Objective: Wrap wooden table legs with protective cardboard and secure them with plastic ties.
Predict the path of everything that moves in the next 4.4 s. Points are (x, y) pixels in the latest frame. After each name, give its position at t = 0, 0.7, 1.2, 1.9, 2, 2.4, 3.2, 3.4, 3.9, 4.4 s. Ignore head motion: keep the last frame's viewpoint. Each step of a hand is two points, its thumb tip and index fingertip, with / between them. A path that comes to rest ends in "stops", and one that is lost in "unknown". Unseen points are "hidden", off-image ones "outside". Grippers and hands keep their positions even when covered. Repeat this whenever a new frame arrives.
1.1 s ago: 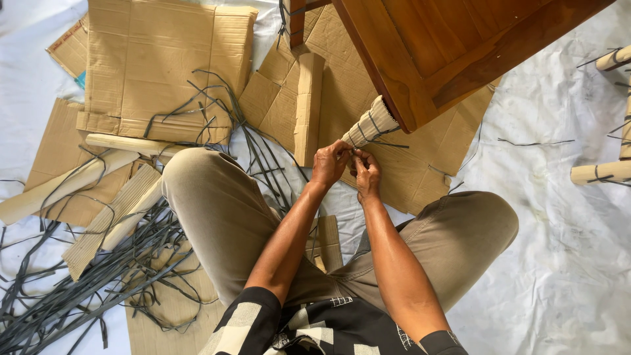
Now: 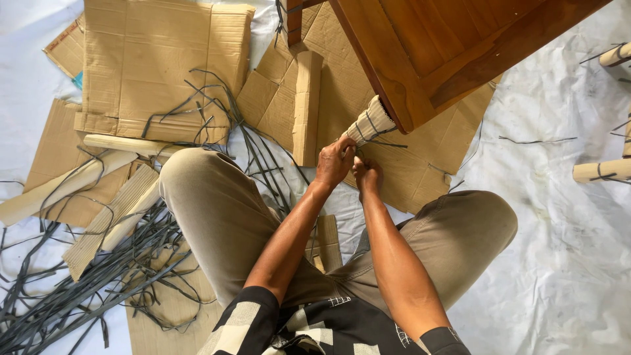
black plastic tie: (356, 158) (354, 162) (352, 165) (330, 167) (323, 170) (298, 174) (296, 172) (296, 170) (293, 162) (277, 163)
left hand: (351, 148)/(355, 145) (352, 150)/(354, 149) (354, 152)/(354, 150) (330, 154)/(334, 150) (319, 160)/(322, 157) (282, 182)/(284, 179) (251, 179)/(240, 174) (249, 179)/(240, 174) (271, 161)/(257, 148) (259, 148)/(256, 147)
right hand: (357, 158)/(357, 162) (354, 162)/(353, 166) (354, 163)/(350, 169) (331, 173)/(326, 172) (324, 173)/(320, 172) (296, 179)/(295, 179) (285, 190)/(284, 188) (285, 190)/(285, 188) (289, 178)/(288, 174) (281, 162)/(281, 169)

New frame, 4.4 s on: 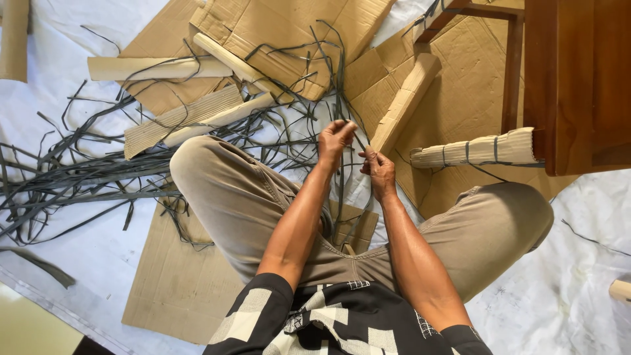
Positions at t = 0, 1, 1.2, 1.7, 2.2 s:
black plastic tie: (362, 146) (386, 162) (388, 166) (415, 182) (422, 209)
left hand: (354, 124)/(350, 121) (388, 154)/(385, 153) (390, 156)/(387, 156) (411, 166)/(412, 155) (397, 170)/(412, 157)
right hand: (368, 148)/(361, 154) (385, 170)/(387, 163) (390, 171)/(389, 175) (451, 212)/(437, 210) (431, 185)/(428, 191)

